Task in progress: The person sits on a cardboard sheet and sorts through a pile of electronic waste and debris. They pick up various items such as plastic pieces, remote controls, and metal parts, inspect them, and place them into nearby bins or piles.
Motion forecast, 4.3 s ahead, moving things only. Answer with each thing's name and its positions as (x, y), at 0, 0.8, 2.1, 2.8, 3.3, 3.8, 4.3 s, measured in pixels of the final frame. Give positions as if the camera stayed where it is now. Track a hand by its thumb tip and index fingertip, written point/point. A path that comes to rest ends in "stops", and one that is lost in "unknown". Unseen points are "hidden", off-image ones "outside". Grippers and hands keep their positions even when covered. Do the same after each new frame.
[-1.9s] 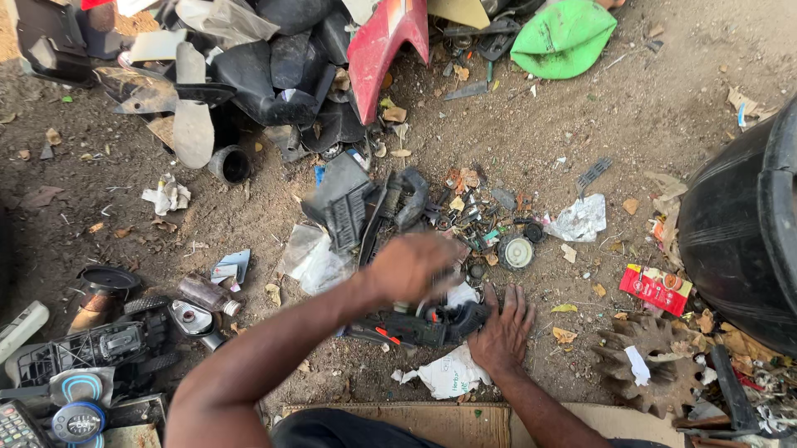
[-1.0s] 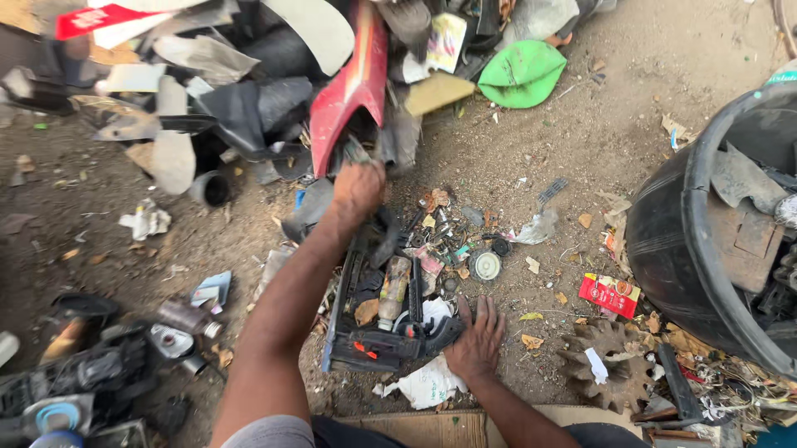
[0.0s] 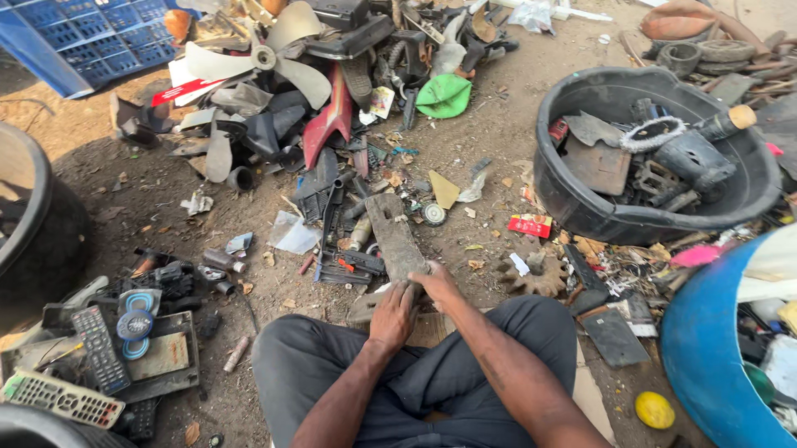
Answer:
dusty grey-brown rubber flap: (396, 239) outside hidden hidden hidden hidden hidden
large black plastic casing panel: (336, 246) (328, 241) (303, 226) (82, 206) outside outside hidden
black toy gun with orange trigger: (361, 264) (361, 264) (384, 284) (383, 271) (387, 275) (389, 281) (383, 284)
left hand: (416, 306)/(412, 281) (334, 271)/(318, 276) (266, 264)/(271, 259) (48, 275)/(59, 259) (310, 265)/(303, 258) (308, 259)/(296, 257) (308, 257)/(301, 255)
right hand: (409, 270)/(409, 261) (633, 166)/(647, 148) (406, 268)/(407, 256) (404, 265)/(405, 251) (407, 273)/(407, 260) (384, 282)/(382, 265) (382, 260)/(387, 247)

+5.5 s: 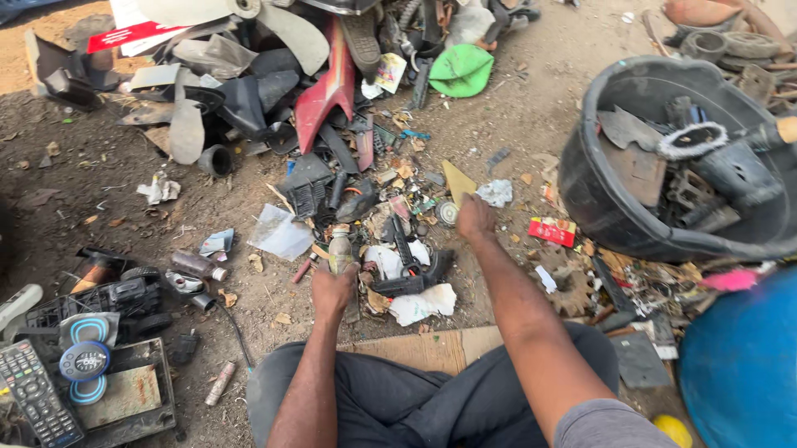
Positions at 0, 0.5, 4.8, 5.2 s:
yellow triangular plastic piece: (458, 183) (435, 188) hidden hidden
left hand: (358, 266)/(346, 264) (357, 250)/(359, 251) (356, 257)/(347, 247) (345, 259)/(338, 251)

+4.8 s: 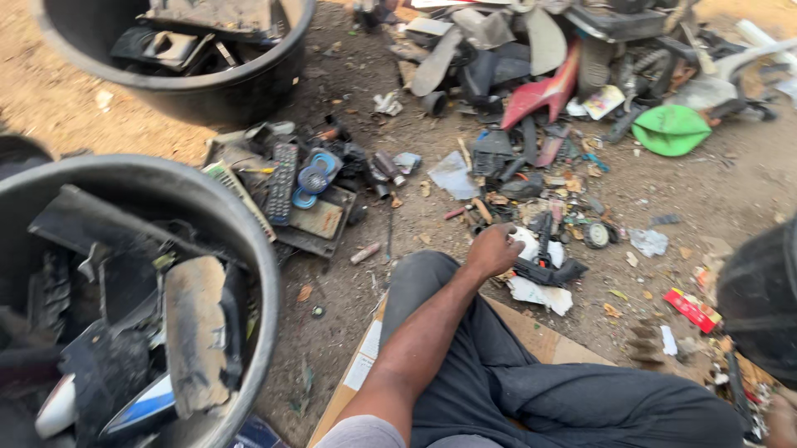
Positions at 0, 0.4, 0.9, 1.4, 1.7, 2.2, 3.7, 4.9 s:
black ribbed plastic cover: (488, 163) (488, 163) (488, 163) (488, 163) (488, 163) (488, 163) (493, 177) (554, 270)
left hand: (522, 244)/(514, 233) (509, 241)/(501, 233) (505, 238)/(498, 234) (494, 242)/(487, 233) (510, 258)/(504, 249) (516, 275)/(505, 265) (510, 208)/(503, 197) (503, 176)/(505, 176)

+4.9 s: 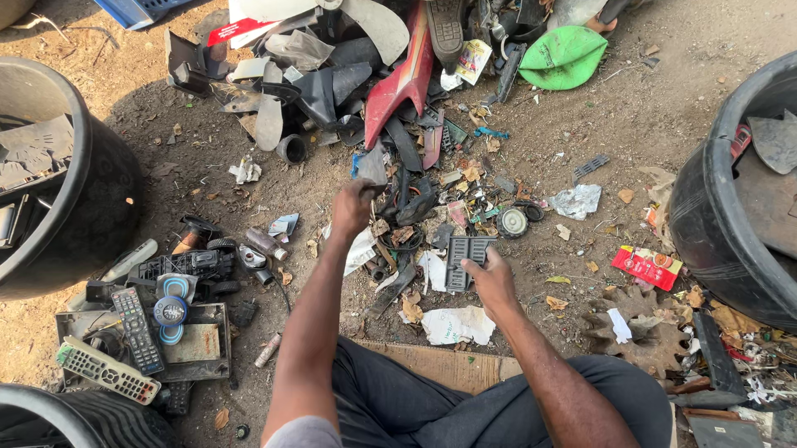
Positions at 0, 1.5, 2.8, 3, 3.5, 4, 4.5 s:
red plastic fairing panel: (402, 81) (402, 81) (405, 76) (429, 120) (442, 231) (526, 226) (503, 217)
black ribbed plastic cover: (467, 261) (14, 172) (76, 149) stops
dark grey flat plastic cover: (371, 168) (74, 181) hidden hidden hidden hidden hidden
left hand: (366, 196)/(372, 193) (127, 189)/(135, 199) (381, 230)/(374, 225) (383, 228)/(378, 224) (450, 270)/(453, 258) (411, 242)/(405, 233) (419, 242)/(415, 233)
right hand: (465, 264)/(467, 256) (436, 266)/(441, 261) (378, 124)/(381, 135) (420, 186)/(421, 194) (446, 332)/(447, 328) (486, 279)/(505, 276) (445, 96)/(444, 53)

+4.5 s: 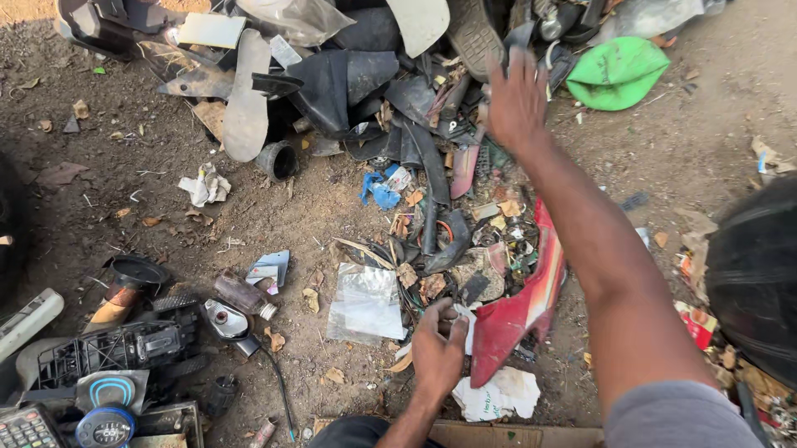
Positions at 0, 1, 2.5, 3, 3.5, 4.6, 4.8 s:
red plastic fairing panel: (526, 299) (526, 299) (526, 299) (526, 299) (526, 299) (555, 264) (569, 282)
dark pipe with flared end: hidden (475, 309) (554, 388) (576, 331) (518, 366) outside outside
brown shoe sole: (474, 35) (550, 285) hidden hidden hidden hidden hidden
left hand: (463, 320)/(451, 301) (402, 297)/(386, 288) (496, 379)/(497, 348) (485, 359)/(484, 345) (499, 364)/(496, 353) (502, 356)/(486, 331) (506, 359)/(491, 322)
right hand: (486, 115)/(497, 61) (573, 312)/(559, 266) (589, 420)/(602, 374) (668, 367)/(647, 356) (542, 437)/(545, 382) (677, 355)/(670, 321) (583, 360)/(586, 331)

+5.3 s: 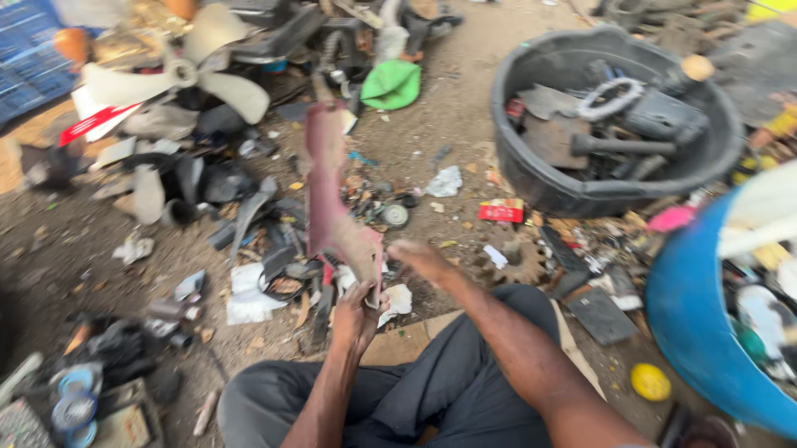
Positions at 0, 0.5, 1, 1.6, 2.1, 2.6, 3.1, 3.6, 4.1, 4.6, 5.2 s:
red plastic fairing panel: (334, 199) (363, 145) (323, 195) outside outside outside stops
dark flat plastic strip: hidden hidden hidden hidden hidden hidden (372, 258) (393, 274) (409, 286) (392, 291) (387, 282)
broken green and black phone: hidden hidden hidden hidden hidden hidden (307, 208) (307, 208) (304, 226) (218, 294) (119, 354)
left hand: (366, 284)/(373, 282) (356, 289)/(363, 286) (308, 305)/(313, 304) (345, 280)/(347, 282) (328, 285)/(328, 283) (277, 259)/(265, 262) (370, 286)/(375, 268) (344, 230)/(345, 215) (311, 234)/(310, 223) (220, 293)/(215, 292) (187, 299)/(175, 288)
right hand: (393, 252)/(390, 250) (413, 257)/(404, 251) (397, 273)/(395, 271) (221, 400)/(201, 381) outside (405, 263)/(406, 251) (381, 260)/(381, 253) (400, 276)/(403, 269) (391, 276)/(393, 260) (372, 276)/(366, 266) (373, 276)/(369, 267)

